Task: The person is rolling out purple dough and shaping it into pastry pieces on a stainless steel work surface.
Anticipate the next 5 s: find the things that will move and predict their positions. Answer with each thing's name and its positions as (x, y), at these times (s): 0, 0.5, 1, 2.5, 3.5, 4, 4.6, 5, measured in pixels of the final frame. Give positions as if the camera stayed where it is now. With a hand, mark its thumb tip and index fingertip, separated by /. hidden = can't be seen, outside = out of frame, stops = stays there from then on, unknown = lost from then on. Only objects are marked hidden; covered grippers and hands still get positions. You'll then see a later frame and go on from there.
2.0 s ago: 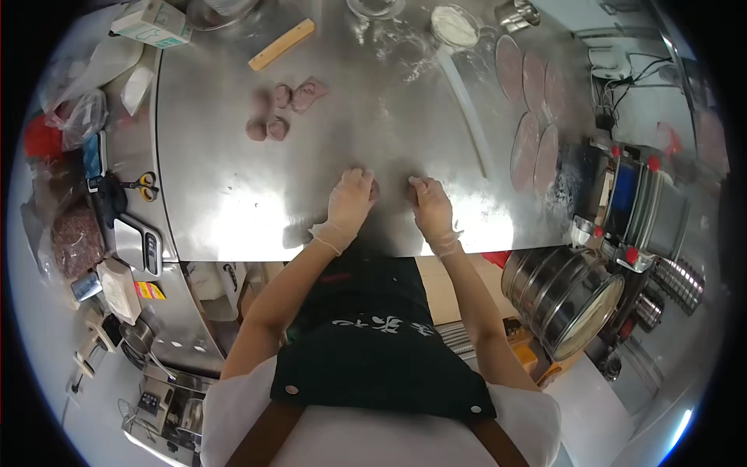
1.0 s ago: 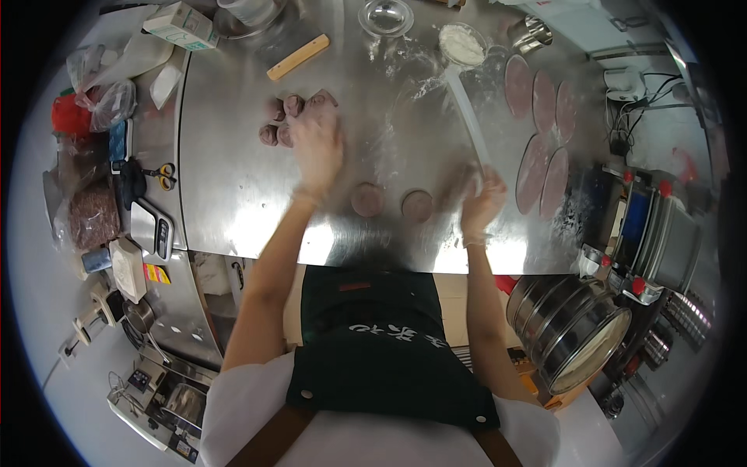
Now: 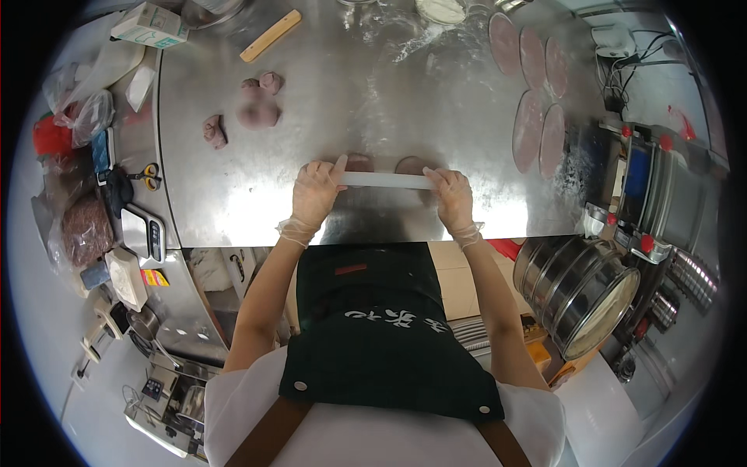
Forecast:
white rolling pin: (382, 180) (385, 176) (386, 158) (382, 187) (386, 169) (388, 134) (408, 58) (393, 53)
left hand: (344, 194)/(344, 158) (359, 175)/(332, 136) (363, 139)/(340, 103) (350, 189)/(333, 153) (365, 173)/(337, 134) (364, 93)/(343, 59) (351, 73)/(357, 51) (319, 118)/(313, 90)
right hand: (437, 190)/(429, 169) (415, 171)/(436, 145) (420, 139)/(443, 114) (427, 181)/(435, 155) (418, 166)/(436, 137) (423, 96)/(433, 75) (447, 27)/(451, 18) (438, 36)/(439, 30)

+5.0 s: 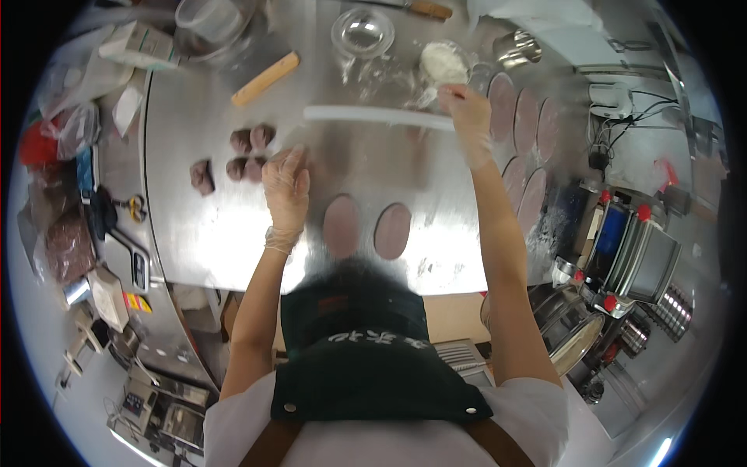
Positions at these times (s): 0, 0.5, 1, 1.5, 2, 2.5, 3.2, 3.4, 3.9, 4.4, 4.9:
white rolling pin: (383, 116) (383, 116) (383, 116) (383, 116) (383, 116) (383, 116) (382, 96) (379, 111) (371, 217) (367, 209) (373, 185)
flattened purple dough piece: (342, 226) (342, 226) (342, 226) (342, 226) (349, 234) (344, 211) (346, 210) (346, 210) (346, 210) (346, 206) (346, 198)
flattened purple dough piece: (392, 231) (392, 231) (392, 231) (392, 231) (393, 237) (398, 213) (396, 209) (396, 209) (396, 209) (395, 208) (395, 199)
left hand: (308, 173)/(305, 147) (300, 232)/(291, 210) (408, 279)/(421, 247) (299, 208)/(285, 185) (352, 212)/(351, 202) (346, 238)/(354, 221) (325, 192)/(319, 165) (332, 159)/(328, 126) (331, 219)/(329, 189) (346, 192)/(316, 157) (346, 142)/(316, 110)
right hand: (439, 96)/(440, 88) (406, 211)/(399, 202) (457, 113)/(456, 91) (336, 244)/(324, 220) (402, 217)/(405, 211) (391, 241)/(393, 224) (434, 116)/(435, 91) (421, 125)/(417, 105) (404, 222)/(407, 198) (399, 188)/(425, 164) (413, 145)/(438, 125)

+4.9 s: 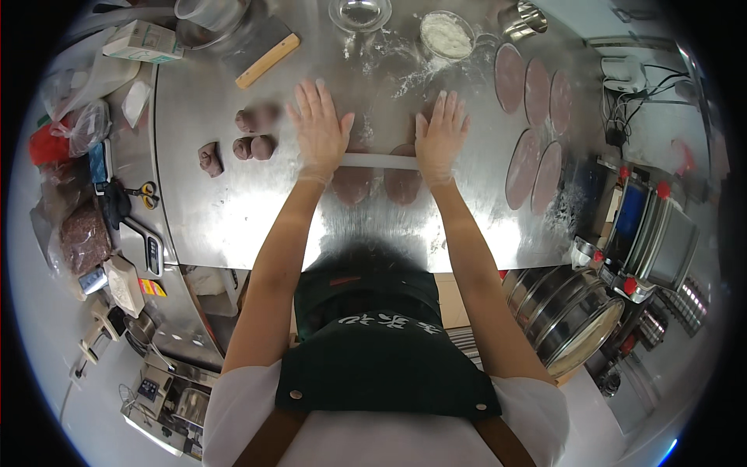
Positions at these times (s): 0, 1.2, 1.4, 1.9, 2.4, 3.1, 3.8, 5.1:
white rolling pin: (378, 161) (381, 170) (378, 166) (381, 193) (379, 219) (385, 155) (385, 126) (384, 218)
left hand: (351, 121)/(319, 90) (342, 174)/(339, 139) (350, 130)/(324, 92) (355, 186)/(329, 148) (341, 226)/(338, 201) (366, 136)/(341, 95) (360, 119)/(336, 78) (347, 238)/(337, 209)
right hand: (419, 121)/(444, 100) (427, 174)/(432, 148) (431, 129)/(448, 106) (422, 175)/(438, 149) (418, 226)/(420, 204) (418, 139)/(448, 114) (420, 154)/(422, 124) (413, 231)/(418, 209)

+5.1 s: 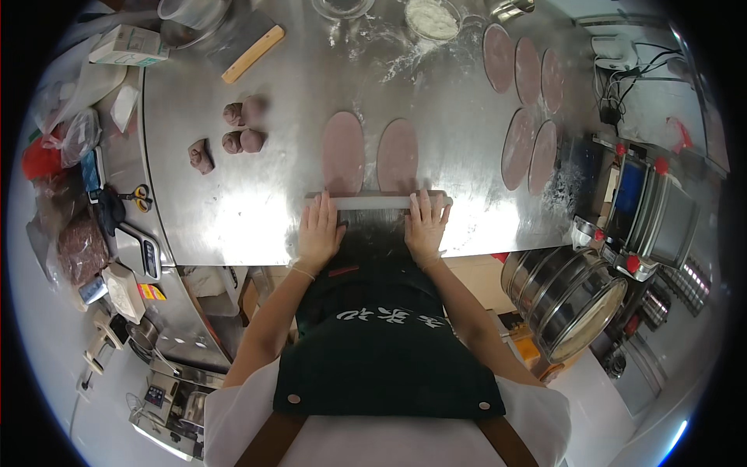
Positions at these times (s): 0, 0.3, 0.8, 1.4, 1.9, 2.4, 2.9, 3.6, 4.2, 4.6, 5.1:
white rolling pin: (378, 203) (376, 200) (380, 133) (377, 114) (371, 150) (375, 192) (392, 142) (451, 64) stops
flattened purple dough piece: (343, 154) (343, 154) (346, 167) (344, 164) (343, 157) (344, 153) (344, 160) (344, 160) (341, 157) (342, 181) (363, 165)
flattened purple dough piece: (397, 158) (397, 158) (396, 166) (395, 165) (397, 157) (399, 156) (400, 164) (390, 183) (413, 155) (416, 163) (416, 163)
left hand: (342, 227)/(330, 198) (335, 205)/(343, 184) (361, 117)/(335, 76) (353, 100)/(327, 65) (338, 113)/(301, 85) (347, 203)/(324, 168) (321, 221)/(308, 189) (384, 184)/(393, 182) (335, 121)/(329, 107) (330, 172)/(338, 178) (356, 143)/(339, 122)
right hand: (409, 216)/(413, 193) (415, 202)/(409, 182) (407, 117)/(436, 90) (403, 133)/(410, 101) (410, 130)/(419, 103) (413, 189)/(420, 162) (441, 173)/(439, 154) (408, 174)/(407, 164) (396, 174)/(397, 156) (346, 161)/(345, 154) (367, 217)/(360, 202)

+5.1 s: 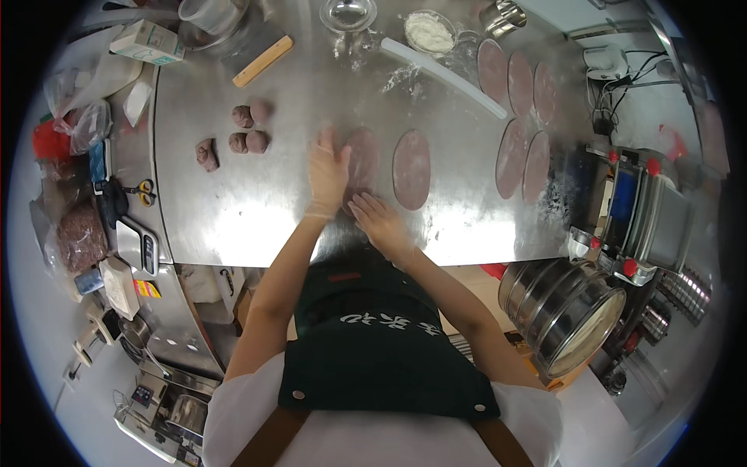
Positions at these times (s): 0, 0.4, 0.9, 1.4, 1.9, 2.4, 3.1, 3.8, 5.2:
white rolling pin: (449, 76) (443, 73) (381, 162) (379, 166) (390, 134) (389, 111) (386, 180) (384, 229) (389, 122)
left hand: (354, 151)/(339, 130) (381, 176)/(358, 139) (346, 175)/(328, 143) (366, 175)/(343, 137) (366, 114)/(337, 78) (372, 90)/(348, 55) (361, 151)/(336, 114) (349, 248)/(335, 218) (375, 108)/(354, 69)
right hand: (363, 223)/(356, 207) (469, 113)/(474, 97) (430, 165)/(422, 149) (407, 166)/(428, 136) (422, 127)/(442, 101) (421, 136)/(418, 103) (419, 147)/(437, 119) (420, 241)/(423, 220) (415, 132)/(429, 103)

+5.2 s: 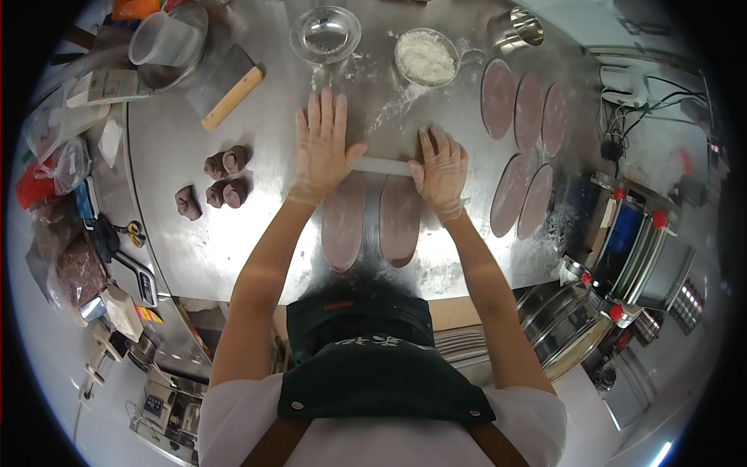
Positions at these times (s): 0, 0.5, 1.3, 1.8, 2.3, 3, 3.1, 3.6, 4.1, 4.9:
white rolling pin: (378, 166) (321, 155) (282, 167) stops
flattened purple dough piece: (343, 215) (342, 210) (342, 210) (342, 210) (342, 210) (342, 215) (346, 215) (353, 283) (483, 98) (471, 76)
flattened purple dough piece: (399, 217) (398, 213) (421, 274) (473, 190) stops
left hand: (364, 142)/(340, 98) (320, 170)/(315, 141) (409, 221)/(421, 229) (472, 151)/(487, 131) (461, 173)/(463, 143) (310, 227)/(318, 216) (310, 228)/(319, 218) (332, 236)/(358, 239) (476, 68)/(479, 54) (359, 126)/(358, 114)
right hand: (409, 166)/(426, 133) (410, 158)/(413, 136) (443, 316)/(435, 306) (458, 235)/(460, 223) (473, 211)/(480, 201) (348, 164)/(354, 157) (348, 165)/(352, 158) (372, 314)/(356, 304) (465, 159)/(464, 136) (451, 75)/(455, 66)

